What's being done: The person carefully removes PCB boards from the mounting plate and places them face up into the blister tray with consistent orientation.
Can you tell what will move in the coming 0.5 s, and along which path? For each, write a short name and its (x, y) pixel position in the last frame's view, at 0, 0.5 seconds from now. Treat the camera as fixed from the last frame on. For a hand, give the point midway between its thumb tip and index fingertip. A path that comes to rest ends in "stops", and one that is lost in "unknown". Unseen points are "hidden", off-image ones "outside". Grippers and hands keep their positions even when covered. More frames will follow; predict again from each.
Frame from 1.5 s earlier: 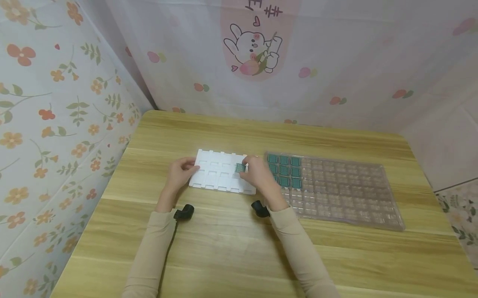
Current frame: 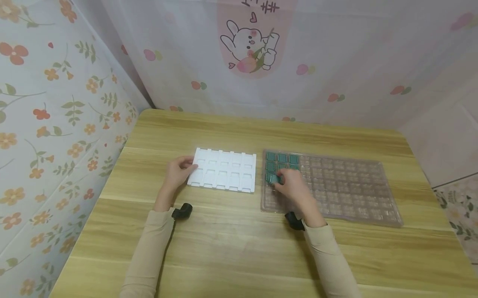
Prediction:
small green PCB board: (274, 179) (282, 187)
right hand: (278, 180) (287, 188)

